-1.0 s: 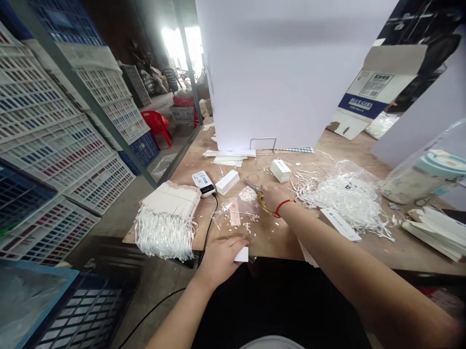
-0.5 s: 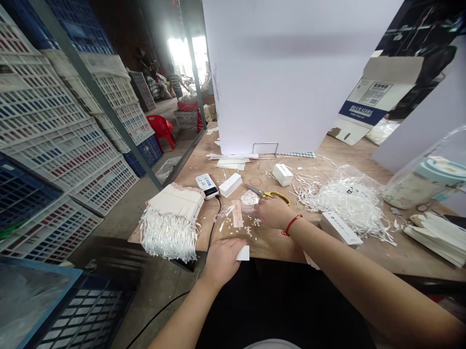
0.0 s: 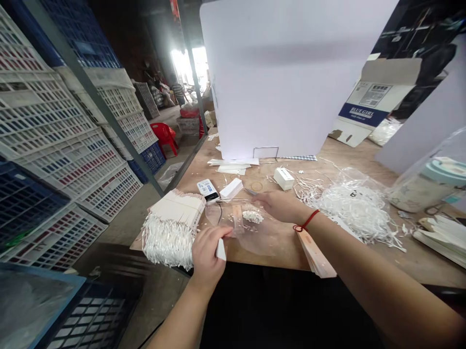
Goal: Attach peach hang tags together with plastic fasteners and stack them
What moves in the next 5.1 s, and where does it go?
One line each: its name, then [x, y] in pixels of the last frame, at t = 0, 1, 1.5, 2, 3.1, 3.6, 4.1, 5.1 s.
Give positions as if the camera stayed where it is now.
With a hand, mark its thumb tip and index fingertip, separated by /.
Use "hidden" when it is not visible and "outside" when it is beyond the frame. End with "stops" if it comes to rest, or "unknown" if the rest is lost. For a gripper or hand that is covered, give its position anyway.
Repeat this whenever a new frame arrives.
small bundle of peach and white hang tags: [220, 249] [231, 265] [234, 275] [249, 245] [251, 235] [249, 241] [250, 239] [252, 223]
clear plastic wrapper: [244, 228] [243, 233] [251, 254] [242, 244] [242, 244] [242, 244] [242, 244] hidden
left hand: [226, 236]/[233, 232] [237, 257]/[245, 254] [256, 243]/[258, 241] [244, 223]/[252, 223] [248, 224]/[253, 224] [248, 222]/[260, 237] [252, 222]/[262, 231] [254, 229]/[249, 216]
right hand: [263, 205]/[254, 202] [262, 190]/[256, 191] [258, 204]/[253, 202] [253, 249]/[251, 235] [257, 234]/[256, 225] [259, 229]/[257, 219] [263, 223]/[255, 226] [257, 219]/[255, 220]

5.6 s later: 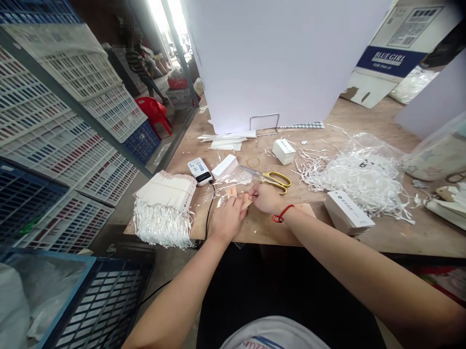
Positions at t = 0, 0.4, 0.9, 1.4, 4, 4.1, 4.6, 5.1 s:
small bundle of peach and white hang tags: [245, 202] [246, 200] [246, 201] [246, 200] [234, 197] [233, 195] [229, 198] [228, 202]
left hand: [246, 208]/[243, 195] [247, 208]/[243, 193] [247, 208]/[242, 194] [246, 208]/[242, 195] [232, 194]/[231, 188] stops
right hand: [252, 198]/[248, 199] [253, 197]/[248, 198] [252, 197]/[250, 201] [253, 200]/[248, 198] [242, 191]/[240, 185] [242, 192]/[239, 185] [237, 190]/[232, 187] [235, 189]/[231, 189]

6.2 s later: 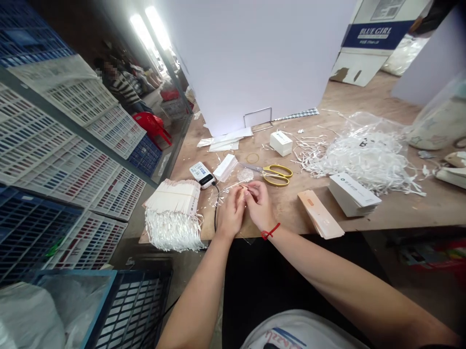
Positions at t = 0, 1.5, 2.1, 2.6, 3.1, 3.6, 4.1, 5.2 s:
small bundle of peach and white hang tags: [245, 193] [237, 202] [234, 203] [235, 204] [241, 207] [237, 205] [239, 200] [315, 208]
left hand: [244, 198]/[243, 188] [239, 186]/[238, 185] [234, 190]/[233, 186] [236, 192]/[235, 188] [245, 195]/[244, 194] [238, 192]/[240, 193] [238, 191]/[241, 194] [246, 190]/[245, 197]
right hand: [245, 191]/[248, 186] [244, 191]/[242, 184] [243, 193]/[241, 185] [246, 191]/[243, 188] [249, 189]/[248, 191] [251, 190]/[250, 189] [238, 218]/[240, 194] [321, 205]/[310, 196]

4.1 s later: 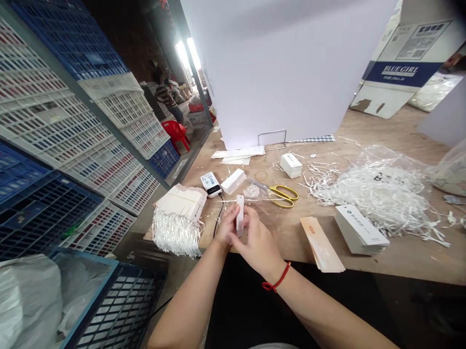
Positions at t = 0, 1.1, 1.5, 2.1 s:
small bundle of peach and white hang tags: [240, 215] [317, 238] [317, 239] hidden
right hand: [237, 232]/[242, 210] [323, 235]/[313, 223] [315, 227]/[317, 205] [309, 229]/[303, 209]

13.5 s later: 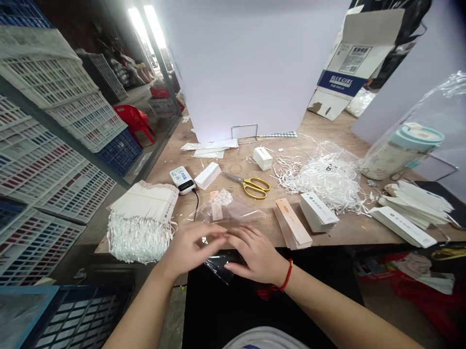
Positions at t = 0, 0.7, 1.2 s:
clear plastic wrapper: [221, 238] [218, 224] [218, 224]
left hand: [222, 238]/[225, 230] [215, 183]/[211, 176] [213, 177]/[207, 172]
right hand: [228, 267]/[224, 242] [227, 245]/[226, 227] [226, 247]/[224, 224]

